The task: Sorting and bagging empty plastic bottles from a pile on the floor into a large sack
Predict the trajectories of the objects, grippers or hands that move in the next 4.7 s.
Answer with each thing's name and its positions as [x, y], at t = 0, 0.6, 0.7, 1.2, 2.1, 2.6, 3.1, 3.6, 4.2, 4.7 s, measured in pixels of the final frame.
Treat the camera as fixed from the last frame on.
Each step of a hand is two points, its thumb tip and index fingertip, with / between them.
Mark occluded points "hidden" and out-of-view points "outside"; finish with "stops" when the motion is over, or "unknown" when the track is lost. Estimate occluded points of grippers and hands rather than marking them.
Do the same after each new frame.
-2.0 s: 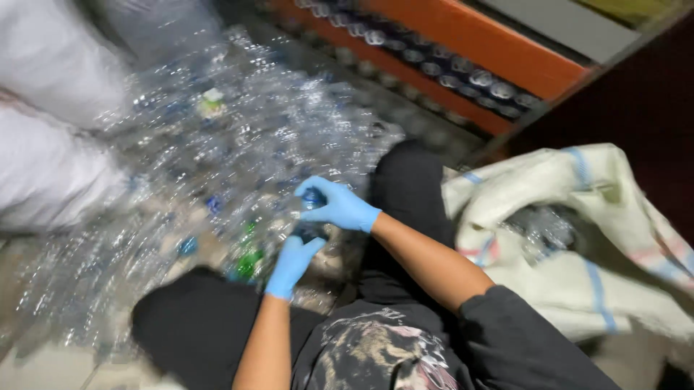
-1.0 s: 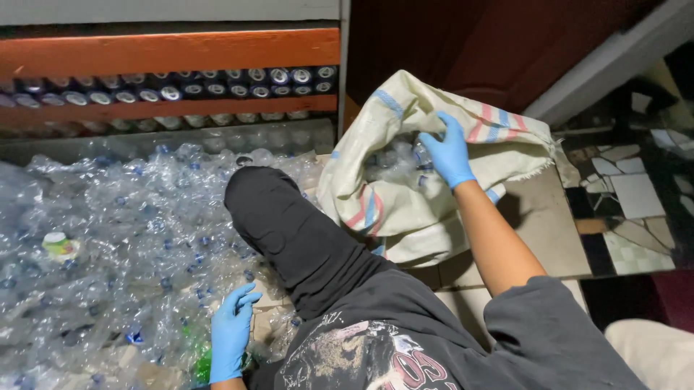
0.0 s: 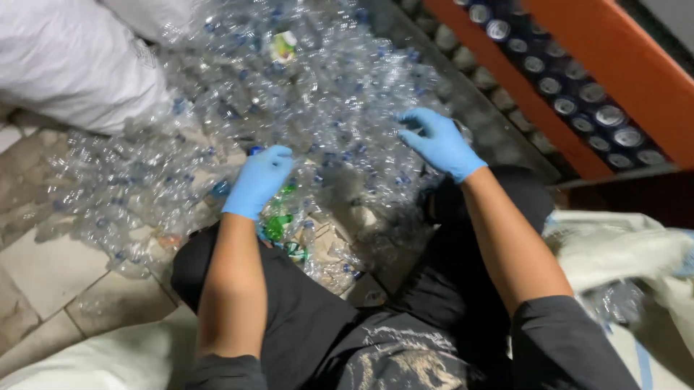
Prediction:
clear plastic bottle with blue neck: hidden hidden hidden [357, 140] [378, 195] [371, 150] [366, 121] [378, 195] [416, 212] [341, 146]
left hand: [291, 166]/[290, 155] [309, 158]/[302, 150] [310, 159]/[303, 152] [367, 183]/[336, 129] [366, 234]/[376, 231] [377, 190]/[363, 163] [345, 157]/[343, 117] [357, 202]/[359, 201] [489, 191]/[479, 142] [317, 162]/[319, 158]
right hand: [401, 138]/[399, 122] [418, 195]/[425, 199] [409, 202]/[419, 203] [348, 136]/[356, 127] [382, 194]/[375, 174] [366, 129]/[372, 119] [370, 103]/[379, 94] [389, 193]/[374, 180] [414, 215]/[402, 206] [354, 128]/[363, 123]

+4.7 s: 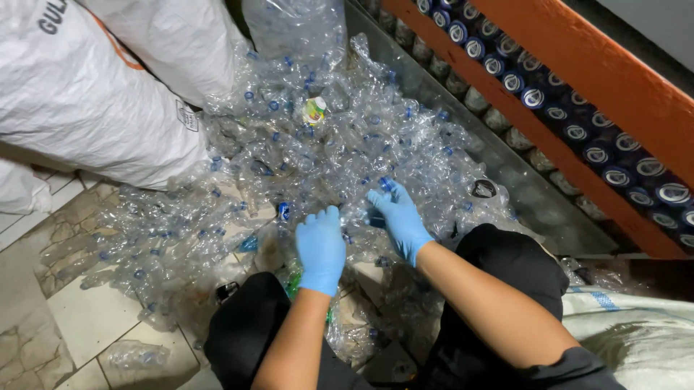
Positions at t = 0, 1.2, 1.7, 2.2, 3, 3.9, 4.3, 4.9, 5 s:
clear plastic bottle with blue neck: [356, 210] [401, 297] [400, 310] [398, 322] [372, 226] [403, 342] [392, 369] [399, 217] [433, 213]
left hand: [331, 226]/[333, 221] [397, 334]/[411, 309] outside [384, 357]/[402, 314] [356, 243]/[358, 207] unknown
right hand: [368, 194]/[378, 185] [394, 317]/[386, 284] [438, 386]/[407, 376] [403, 336]/[386, 309] [376, 227]/[386, 205] [419, 360]/[412, 352] [405, 365]/[402, 354] [404, 223]/[408, 208] [429, 211]/[440, 195]

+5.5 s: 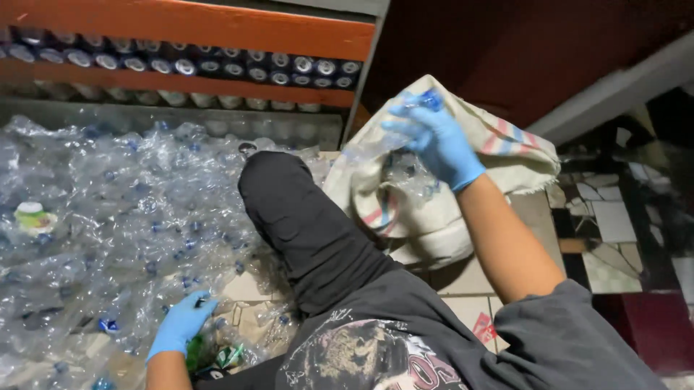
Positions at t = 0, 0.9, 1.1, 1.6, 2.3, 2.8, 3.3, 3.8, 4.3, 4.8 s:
clear plastic bottle with blue neck: [388, 135] [424, 178] [424, 178] hidden hidden hidden hidden hidden hidden hidden
clear plastic bottle with blue neck: hidden hidden hidden hidden hidden hidden [98, 271] [143, 280] [136, 294] [118, 283]
cream woven sack with blue and red stripes: [428, 182] [431, 182] [437, 186] [271, 196] stops
left hand: [213, 305]/[205, 296] [207, 308]/[200, 303] [200, 317]/[199, 308] [136, 319]/[120, 309] [74, 296]/[74, 303] [80, 300]/[57, 293] [103, 289]/[61, 273] [155, 287]/[153, 289] [162, 304]/[158, 286] [134, 284]/[149, 284]
right hand: [417, 110]/[402, 103] [473, 134]/[476, 140] [470, 128]/[459, 128] [250, 158]/[208, 119] [186, 267]/[181, 258] [178, 235]/[182, 231] [80, 240]/[92, 270] [95, 297]/[88, 265] [69, 309]/[27, 286] [63, 316]/[45, 267]

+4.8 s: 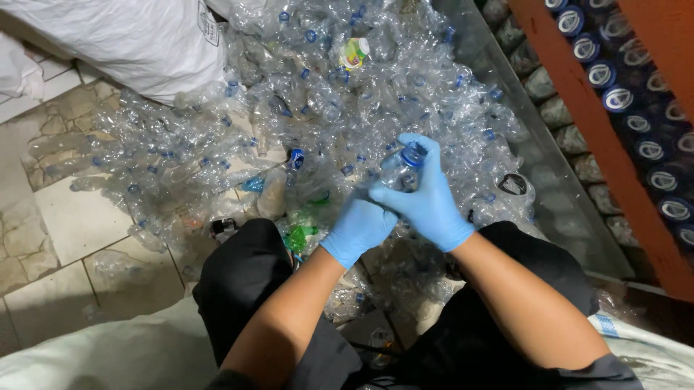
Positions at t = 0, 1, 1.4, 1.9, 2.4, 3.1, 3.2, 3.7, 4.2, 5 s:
clear plastic bottle with blue neck: [390, 182] [387, 188] [386, 181] [392, 198] [597, 292] outside outside outside hidden hidden
left hand: [410, 209]/[411, 217] [401, 215]/[399, 196] [387, 192]/[381, 153] [392, 179]/[407, 165] [382, 172]/[386, 170] [380, 185]/[384, 182] [378, 185]/[383, 181] [367, 171]/[368, 154] [328, 138]/[326, 119] [320, 111]/[295, 78]
right hand: [371, 187]/[400, 139] [382, 193]/[387, 181] [374, 181]/[380, 170] [418, 186]/[420, 170] outside outside outside outside [403, 205]/[405, 193] [358, 151]/[374, 147]

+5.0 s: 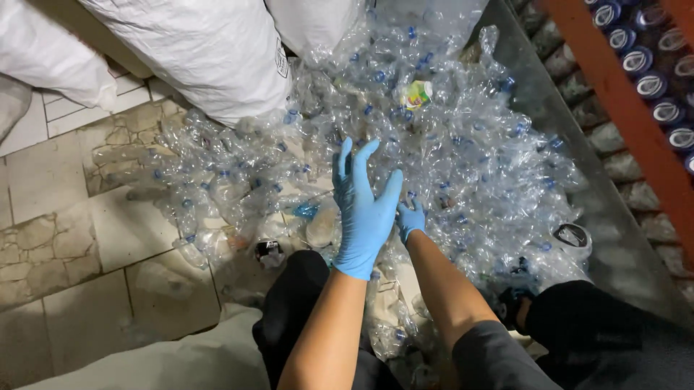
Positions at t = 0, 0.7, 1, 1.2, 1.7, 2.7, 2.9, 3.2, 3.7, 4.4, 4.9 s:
dirty clear plastic bottle: hidden [457, 221] [486, 259] [507, 328] [497, 268] [487, 272] [477, 259] [487, 259] [488, 275] [494, 287] [486, 265]
left hand: [399, 171]/[379, 138] [436, 259]/[445, 186] [469, 283]/[455, 239] [487, 316]/[489, 318] [501, 308]/[484, 281] [490, 283]/[480, 272] [471, 262]/[471, 253] [476, 257]/[480, 263] [479, 289]/[488, 282] [492, 278]/[492, 297] [483, 280]/[479, 276]
right hand: [399, 199]/[414, 196] [485, 211]/[484, 211] [531, 247]/[518, 234] [545, 317]/[503, 247] [472, 250]/[482, 224] [479, 238]/[483, 222] [461, 232]/[476, 216] [473, 241]/[479, 209] [488, 260]/[475, 229] [506, 270]/[486, 232] [473, 250]/[469, 227]

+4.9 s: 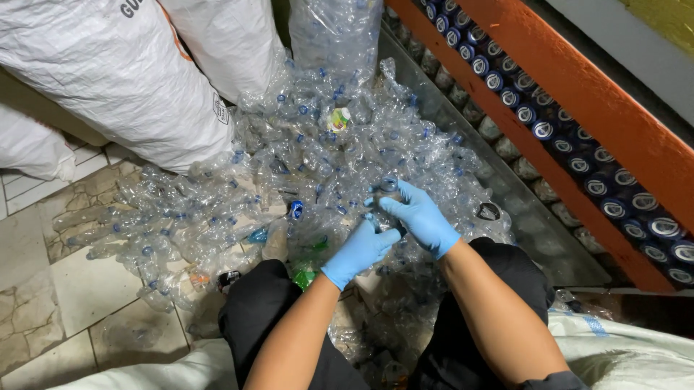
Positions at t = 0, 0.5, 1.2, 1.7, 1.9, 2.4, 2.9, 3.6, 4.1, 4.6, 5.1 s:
dirty clear plastic bottle: [384, 212] [380, 209] [558, 210] outside outside outside [632, 380] hidden hidden hidden hidden
cream woven sack with blue and red stripes: [623, 352] [623, 352] [623, 352] [623, 352] [623, 352] [623, 352] outside outside outside outside outside
left hand: [397, 233]/[394, 232] [408, 239]/[406, 225] [389, 254]/[386, 228] [369, 248]/[367, 233] [369, 248]/[366, 233] [407, 238]/[413, 211] [587, 365]/[593, 341] [616, 326]/[651, 308] [619, 345]/[629, 312] [489, 253]/[496, 211] [326, 194]/[312, 170]
right hand: [376, 206]/[373, 191] [368, 204]/[373, 180] [522, 193]/[539, 169] outside outside outside [650, 358]/outside outside outside outside [411, 211]/[412, 199]

